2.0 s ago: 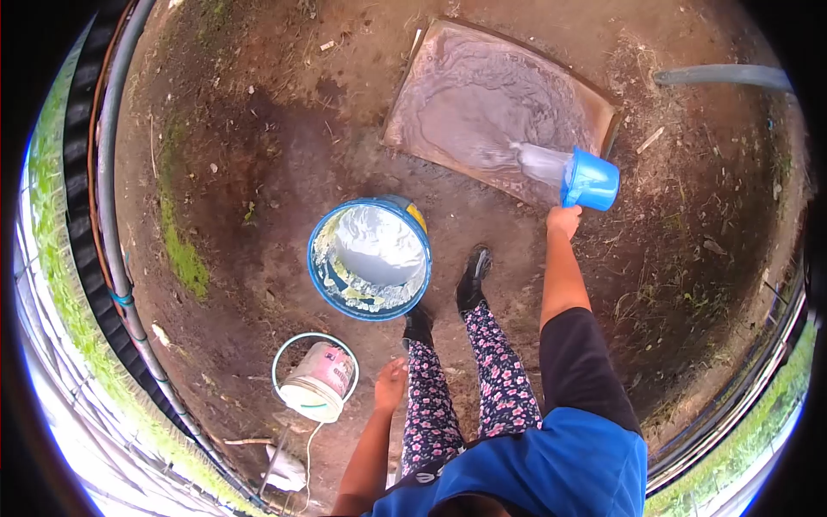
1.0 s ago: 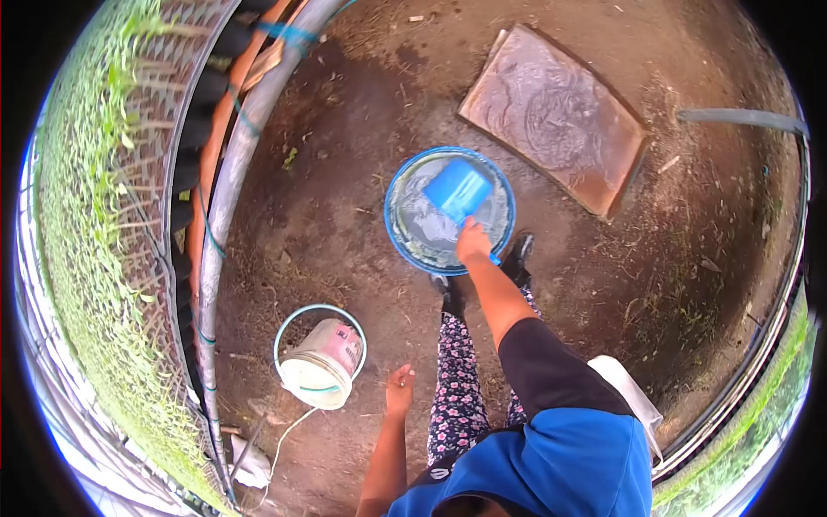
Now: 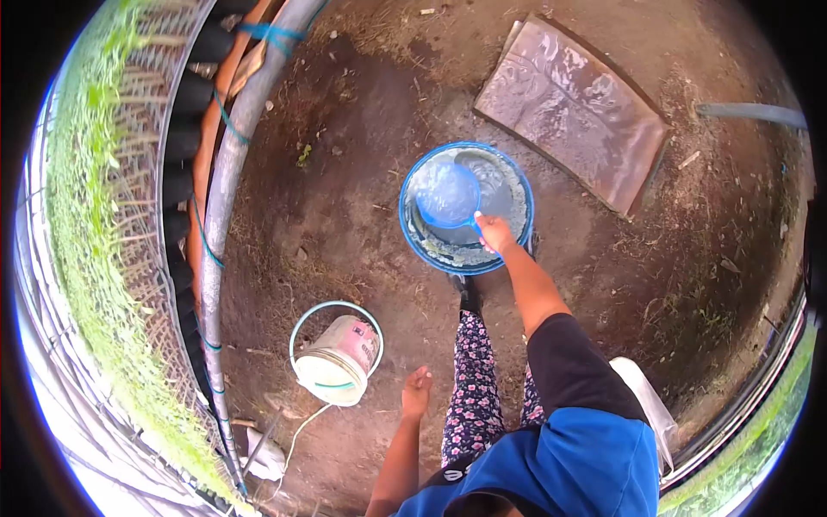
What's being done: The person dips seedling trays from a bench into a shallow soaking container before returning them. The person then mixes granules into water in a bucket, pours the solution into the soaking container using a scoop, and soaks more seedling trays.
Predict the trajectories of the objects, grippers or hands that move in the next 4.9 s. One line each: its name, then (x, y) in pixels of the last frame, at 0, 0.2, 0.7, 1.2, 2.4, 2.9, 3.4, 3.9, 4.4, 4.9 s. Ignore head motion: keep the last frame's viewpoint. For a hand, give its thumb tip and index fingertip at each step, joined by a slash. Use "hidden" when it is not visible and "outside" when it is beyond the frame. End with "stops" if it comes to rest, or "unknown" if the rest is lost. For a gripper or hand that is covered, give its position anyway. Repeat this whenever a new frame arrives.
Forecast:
blue plastic scoop: (448, 196) (463, 203) (578, 157) (624, 152) (537, 217) (390, 317) hidden hidden hidden hidden
left hand: (429, 376)/(424, 369) (437, 372)/(433, 364) (482, 345)/(474, 337) (501, 330)/(490, 325) (456, 408)/(448, 397) (456, 513)/(456, 509) (446, 511)/(447, 506) (420, 511)/(421, 509) outside (354, 513)/(356, 511)
right hand: (476, 213)/(474, 227) (495, 223)/(492, 239) (602, 192)/(587, 197) (624, 171)/(624, 182) (557, 262)/(551, 264) (388, 338)/(392, 321) (310, 463)/(308, 456) outside/(315, 515) outside/(272, 514) (261, 513)/(260, 511)

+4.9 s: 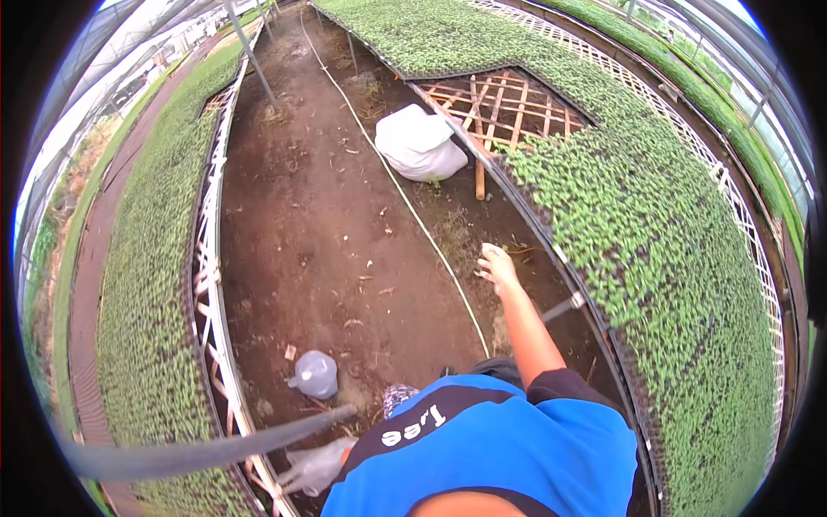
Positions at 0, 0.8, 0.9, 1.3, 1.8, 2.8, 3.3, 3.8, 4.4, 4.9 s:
black seedling tray: (439, 54) (439, 54) (439, 54) (439, 54) (439, 54) (433, 39) (446, 19) (425, 86) (385, 245) (400, 420)
left hand: (356, 438)/(356, 439) (310, 191)/(310, 193) (320, 178)/(320, 180) (328, 170)/(326, 174) (332, 107)/(331, 111) (362, 81)/(366, 84) (377, 61)/(382, 64) unknown
right hand: (483, 250)/(482, 246) (413, 110)/(413, 113) (413, 102)/(414, 106) (384, 77)/(384, 81) (393, 65)/(393, 70) (413, 11)/(412, 13) outside unknown

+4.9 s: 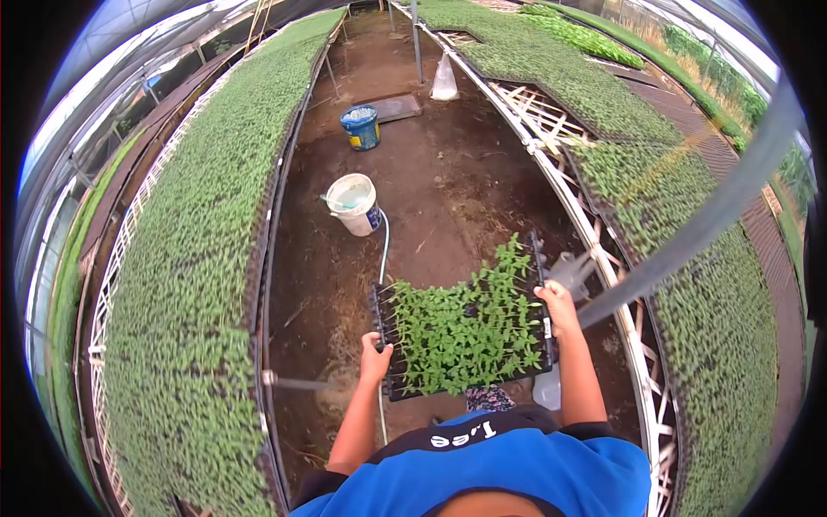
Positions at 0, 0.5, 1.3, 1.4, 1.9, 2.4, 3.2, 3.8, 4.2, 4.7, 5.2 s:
black seedling tray: (463, 330) (423, 179) (414, 84) (412, 79) (397, 69) (388, 65) (382, 101) (383, 116) stops
left hand: (390, 346)/(376, 337) (366, 186)/(359, 187) (374, 84)/(369, 85) (374, 80)/(370, 81) (370, 72)/(366, 72) (365, 63)/(362, 63) (357, 98)/(355, 97) (354, 117)/(352, 117) stops
right hand: (536, 290)/(546, 296) (467, 122)/(476, 125) (441, 54)/(445, 55) (437, 50)/(441, 51) (414, 48)/(417, 47) (404, 46)/(406, 46) (403, 88)/(406, 88) (412, 103)/(413, 104) stops

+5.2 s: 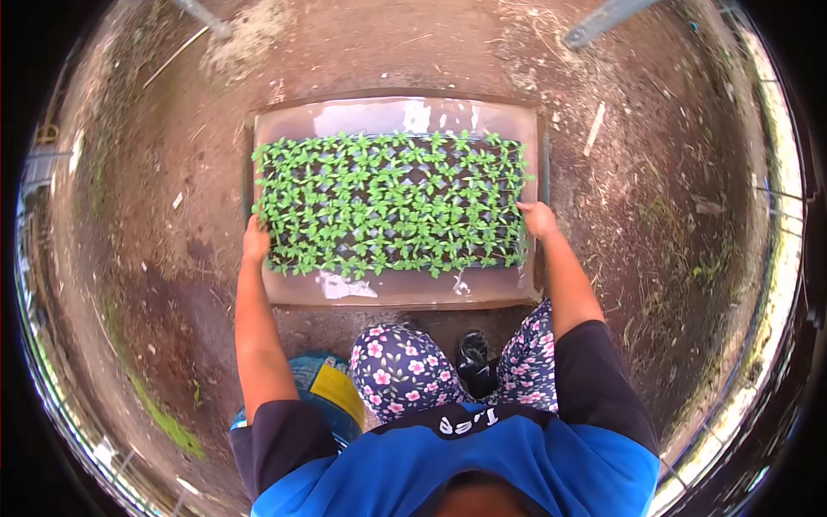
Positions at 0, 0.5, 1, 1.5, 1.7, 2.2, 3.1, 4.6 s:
black seedling tray: (390, 204) (391, 204) (393, 204) (391, 205) (389, 204) (365, 207) hidden outside
left hand: (264, 232)/(260, 212) (264, 232)/(263, 211) (264, 231)/(261, 211) (261, 219)/(251, 213) (260, 212)/(259, 213) (160, 237)/(155, 249) unknown
right hand: (527, 214)/(518, 204) (524, 213)/(518, 204) (527, 213)/(519, 205) (524, 211)/(519, 205) (520, 204)/(520, 204) (626, 171)/(618, 167) unknown

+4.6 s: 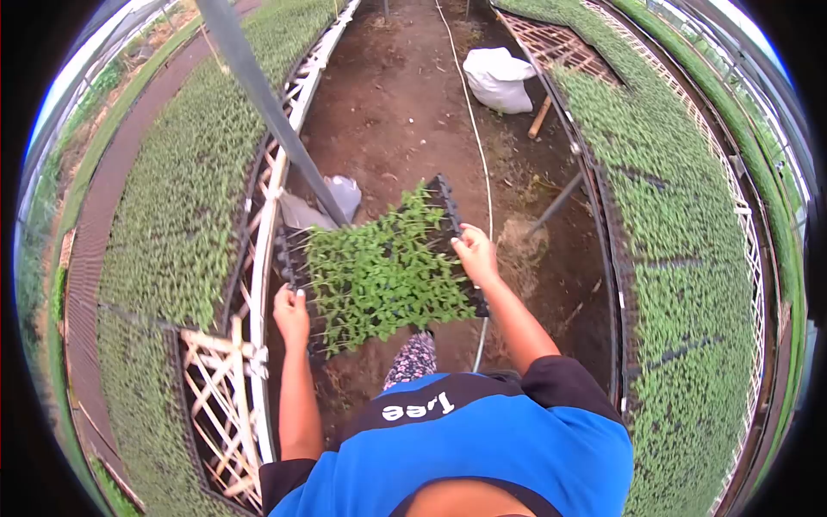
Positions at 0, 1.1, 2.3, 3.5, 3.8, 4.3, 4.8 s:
black seedling tray: (381, 274) (450, 35) (561, 21) (571, 60) (571, 61) (567, 48) (567, 48)
left hand: (300, 296)/(293, 305) (407, 22)/(403, 19) (598, 25)/(598, 22) (624, 83)/(627, 86) (623, 80)/(626, 82) (586, 45)/(590, 45) (539, 22)/(543, 22)
right hand: (456, 243)/(467, 248) (495, 37)/(499, 41) (538, 36)/(531, 35) (532, 51)/(529, 50) (530, 53)/(528, 54) (539, 72)/(538, 73) (531, 61)/(533, 63)

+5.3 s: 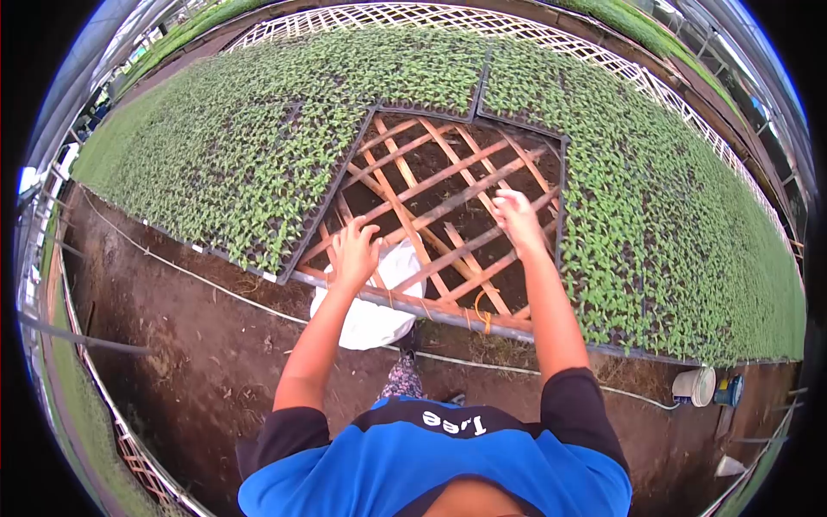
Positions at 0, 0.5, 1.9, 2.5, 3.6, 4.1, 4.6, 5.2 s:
black seedling tray: (433, 75) (424, 72) (452, 130) (548, 341) outside (730, 479) hidden hidden
left hand: (379, 244)/(376, 232) (361, 221)/(361, 206) (403, 158)/(424, 157) (433, 208)/(471, 209) (664, 468)/(656, 476) (709, 436)/(708, 427) (746, 419)/(745, 418) (757, 419)/(758, 417)
right hand: (500, 200)/(500, 194) (417, 113)/(415, 115) (497, 88)/(502, 91) (671, 478)/(677, 447) outside unknown

